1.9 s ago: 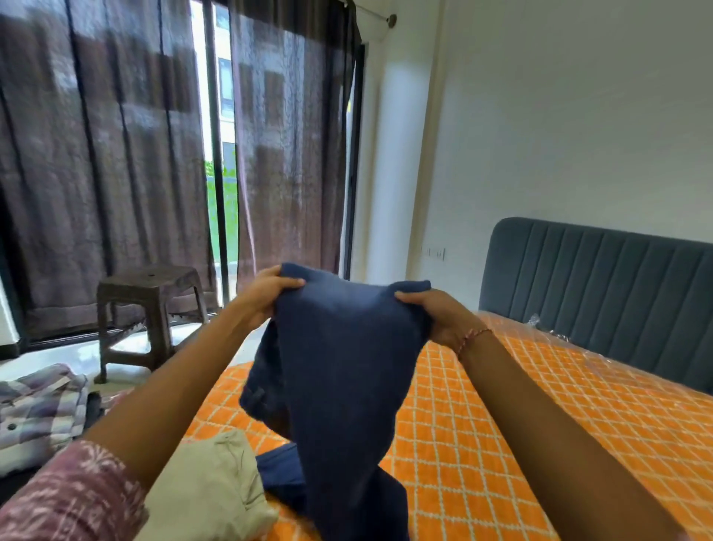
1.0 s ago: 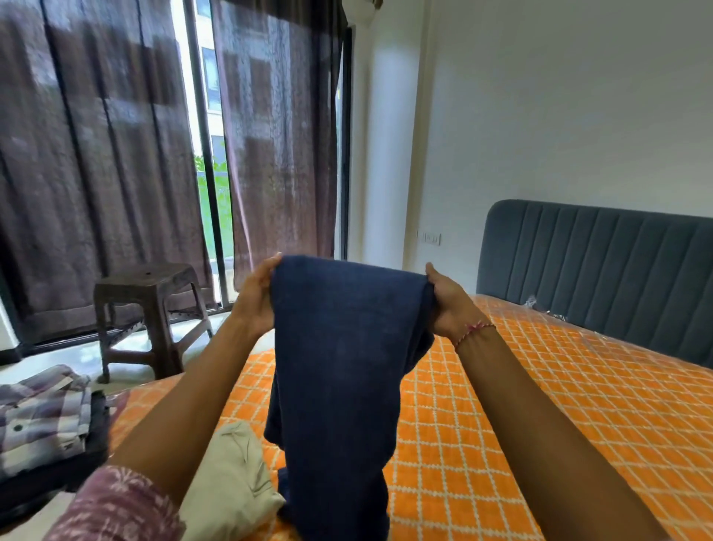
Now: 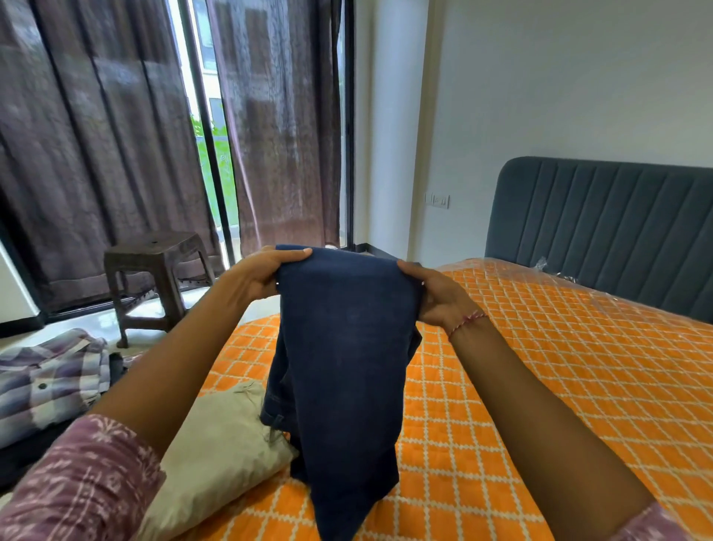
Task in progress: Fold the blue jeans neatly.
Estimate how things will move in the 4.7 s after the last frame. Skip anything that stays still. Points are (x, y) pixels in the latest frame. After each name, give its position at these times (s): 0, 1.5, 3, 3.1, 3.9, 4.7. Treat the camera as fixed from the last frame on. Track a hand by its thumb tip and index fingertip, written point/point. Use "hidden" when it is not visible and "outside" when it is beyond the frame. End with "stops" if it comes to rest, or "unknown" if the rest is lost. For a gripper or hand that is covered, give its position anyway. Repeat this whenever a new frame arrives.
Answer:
blue jeans: (345, 368) (367, 318) (365, 327) (361, 331) (345, 334) (352, 344)
left hand: (312, 250)/(309, 256) (335, 196)/(348, 201) (313, 194)/(310, 187) (310, 193)/(306, 189) (336, 208)/(340, 202) (314, 203)/(311, 217)
right hand: (394, 258)/(389, 269) (415, 196)/(411, 199) (401, 223)/(405, 218) (396, 218)/(408, 214) (363, 166)/(357, 161) (390, 217)/(390, 218)

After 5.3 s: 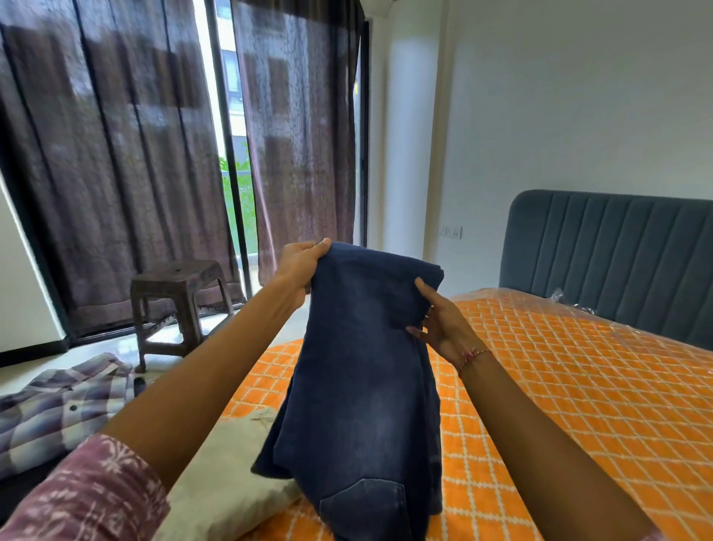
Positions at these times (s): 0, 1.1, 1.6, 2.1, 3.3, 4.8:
blue jeans: (362, 385) (350, 377) (368, 354) (372, 360) (370, 477) (368, 490)
left hand: (331, 238)/(335, 251) (316, 241)/(319, 243) (324, 227)/(325, 222) (333, 261)/(328, 255) outside (353, 429)/(357, 431)
right hand: (410, 283)/(407, 288) (403, 248)/(404, 244) (407, 237)/(415, 233) (395, 284)/(396, 275) (392, 540)/(403, 523) (375, 411)/(368, 394)

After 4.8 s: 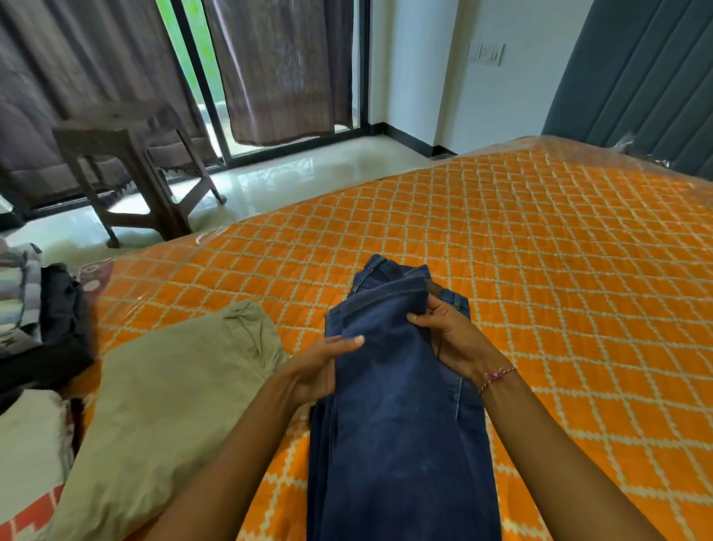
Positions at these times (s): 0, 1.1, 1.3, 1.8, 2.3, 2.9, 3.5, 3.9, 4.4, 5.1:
blue jeans: (396, 418) (411, 392) (404, 386) (389, 346) (392, 366) (397, 420) (398, 428) (409, 452) (503, 508) (440, 393)
left hand: (370, 337)/(374, 335) (383, 314)/(381, 316) (383, 309)/(376, 316) (341, 279)/(338, 270) (362, 288)/(345, 271) (392, 382)/(386, 348) outside/(381, 502) outside (408, 452)/(414, 433) (425, 362)/(409, 330)
right hand: (405, 313)/(393, 289) (428, 323)/(448, 325) (432, 315)/(438, 308) (401, 282)/(393, 265) (413, 291)/(436, 271) (392, 368)/(401, 338) outside/(424, 513) outside (589, 404)/(535, 419) (449, 374)/(457, 341)

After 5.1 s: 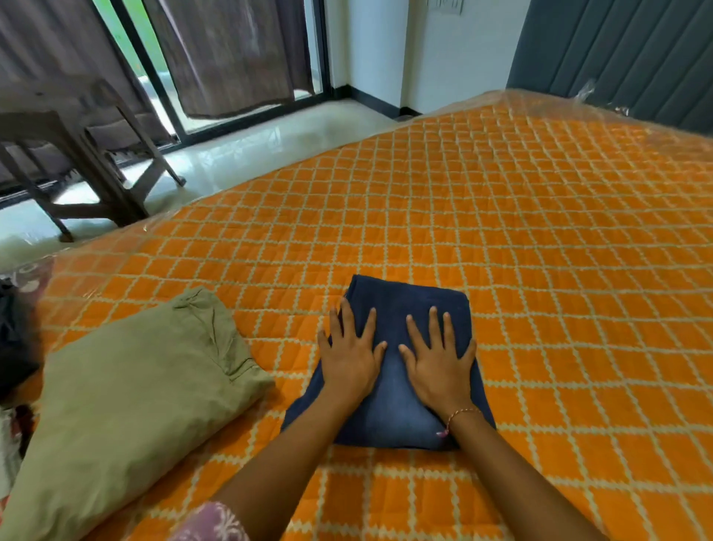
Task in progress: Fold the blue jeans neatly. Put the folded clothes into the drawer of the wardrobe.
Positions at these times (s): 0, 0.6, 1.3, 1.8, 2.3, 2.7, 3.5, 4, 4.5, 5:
blue jeans: (396, 363) (412, 382) (160, 347) (137, 377) (155, 359) stops
left hand: (382, 334)/(367, 303) (366, 351)/(358, 350) (37, 349)/(45, 362) (51, 403)/outside unknown
right hand: (403, 343)/(414, 310) (437, 363)/(440, 359) (175, 309)/(189, 292) (126, 365)/(139, 312) outside unknown

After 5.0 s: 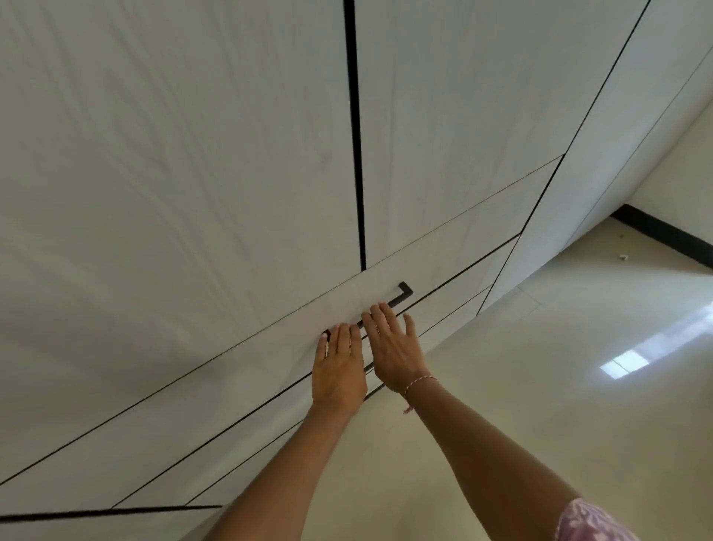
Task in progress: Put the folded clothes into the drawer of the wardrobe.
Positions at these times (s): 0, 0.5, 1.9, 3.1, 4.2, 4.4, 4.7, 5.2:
white wardrobe drawer with a black handle: (362, 315) (375, 321) (469, 388) stops
left hand: (357, 362)/(350, 316) (374, 389)/(363, 330) outside unknown
right hand: (377, 344)/(366, 307) (387, 354)/(375, 318) outside unknown

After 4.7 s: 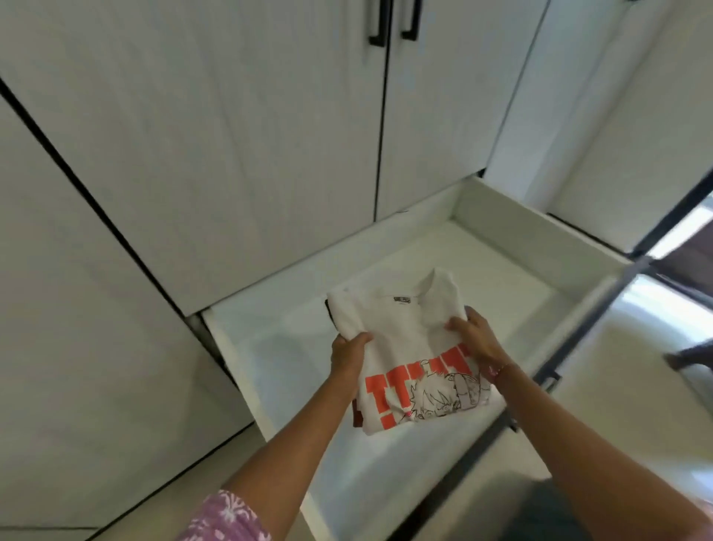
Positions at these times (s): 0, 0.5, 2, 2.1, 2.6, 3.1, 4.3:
stack of folded clothes topped by a white printed T-shirt: (407, 351) (290, 346) hidden hidden hidden hidden (293, 348)
stack of folded clothes topped by a plaid shirt: hidden hidden outside outside outside outside (417, 289)
left hand: (371, 338)/(366, 336) (274, 348)/(244, 347) outside outside outside outside (379, 279)/(377, 283)
right hand: (444, 326)/(445, 319) (313, 338)/(317, 318) outside outside outside outside (429, 253)/(425, 272)

